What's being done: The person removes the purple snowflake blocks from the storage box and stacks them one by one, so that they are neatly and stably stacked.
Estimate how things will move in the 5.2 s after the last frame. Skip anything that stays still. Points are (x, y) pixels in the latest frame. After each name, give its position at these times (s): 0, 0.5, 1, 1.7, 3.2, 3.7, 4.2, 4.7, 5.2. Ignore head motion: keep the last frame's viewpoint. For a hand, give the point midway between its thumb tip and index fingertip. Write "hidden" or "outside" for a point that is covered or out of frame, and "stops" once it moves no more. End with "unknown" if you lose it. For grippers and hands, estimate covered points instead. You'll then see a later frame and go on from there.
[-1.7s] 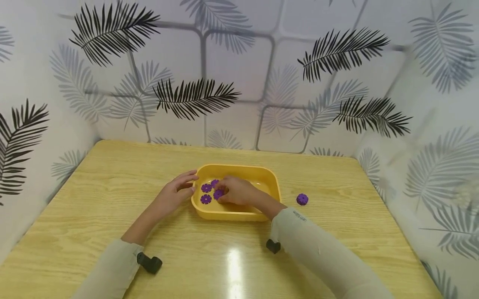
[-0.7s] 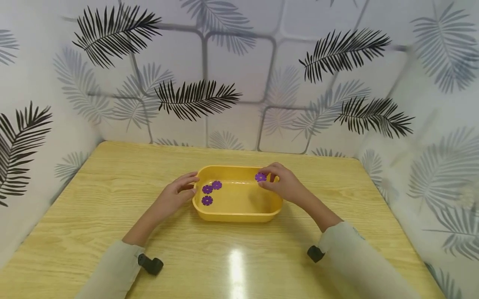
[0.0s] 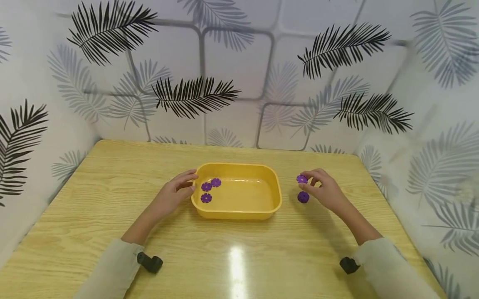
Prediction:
purple snowflake block: (302, 179) (307, 190) (305, 194) (305, 195) hidden (304, 195) stops
right hand: (296, 177) (301, 187) (300, 191) (299, 191) (268, 172) (235, 177) (217, 185) (210, 193) (210, 195)

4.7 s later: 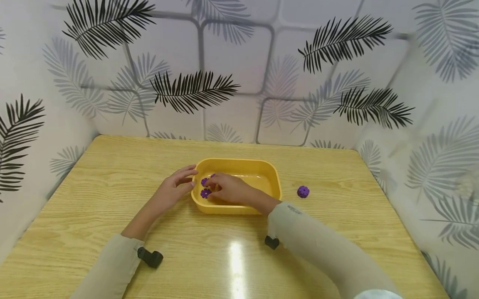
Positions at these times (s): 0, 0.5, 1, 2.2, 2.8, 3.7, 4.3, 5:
purple snowflake block: (206, 194) (206, 194) (208, 192) (222, 180) (257, 171) (296, 174) (306, 179) (306, 188)
right hand: (210, 189) (210, 191) (211, 189) (225, 179) (256, 172) (290, 174) (300, 177) (300, 185)

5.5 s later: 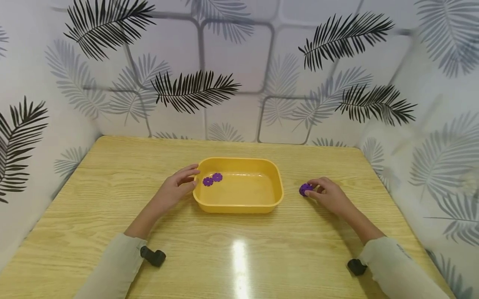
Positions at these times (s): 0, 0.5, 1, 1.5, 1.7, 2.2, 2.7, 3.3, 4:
right hand: (302, 185) (301, 185) (302, 185) (305, 173) (300, 165) (266, 160) (232, 167) (214, 175) (211, 181)

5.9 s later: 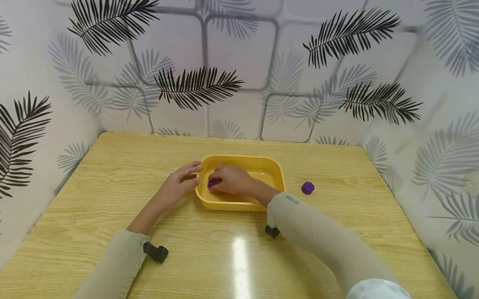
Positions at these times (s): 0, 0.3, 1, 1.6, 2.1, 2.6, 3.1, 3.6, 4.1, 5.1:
purple snowflake block: (213, 183) (217, 178) (225, 175) (239, 172) (278, 164) (307, 171) (314, 181) (311, 185) stops
right hand: (213, 184) (217, 178) (225, 174) (238, 172) (273, 165) (300, 169) (308, 178) (305, 181) (304, 182) (308, 169)

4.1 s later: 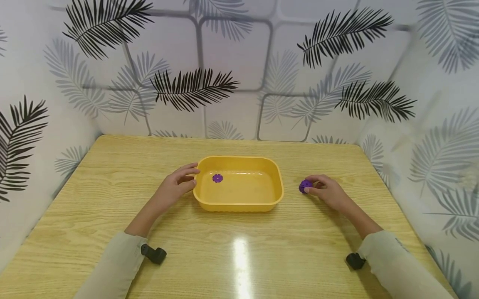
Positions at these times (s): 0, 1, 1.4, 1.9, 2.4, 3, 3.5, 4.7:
right hand: (302, 181) (305, 168) (284, 159) (248, 160) (231, 161) (218, 170) (219, 178) (220, 182)

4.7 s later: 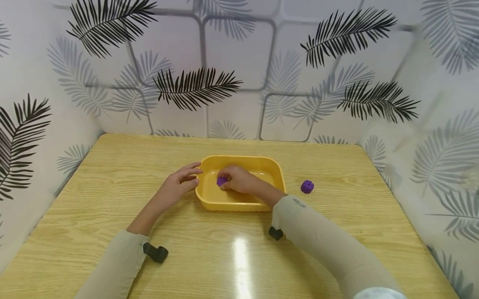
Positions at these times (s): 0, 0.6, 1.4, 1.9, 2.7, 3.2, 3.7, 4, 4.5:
purple snowflake block: (222, 181) (223, 182) (222, 182) (224, 176) (251, 170) (288, 167) (310, 172) (314, 178) (309, 182)
right hand: (222, 181) (222, 182) (222, 182) (223, 176) (248, 171) (282, 166) (302, 171) (307, 175) (304, 179)

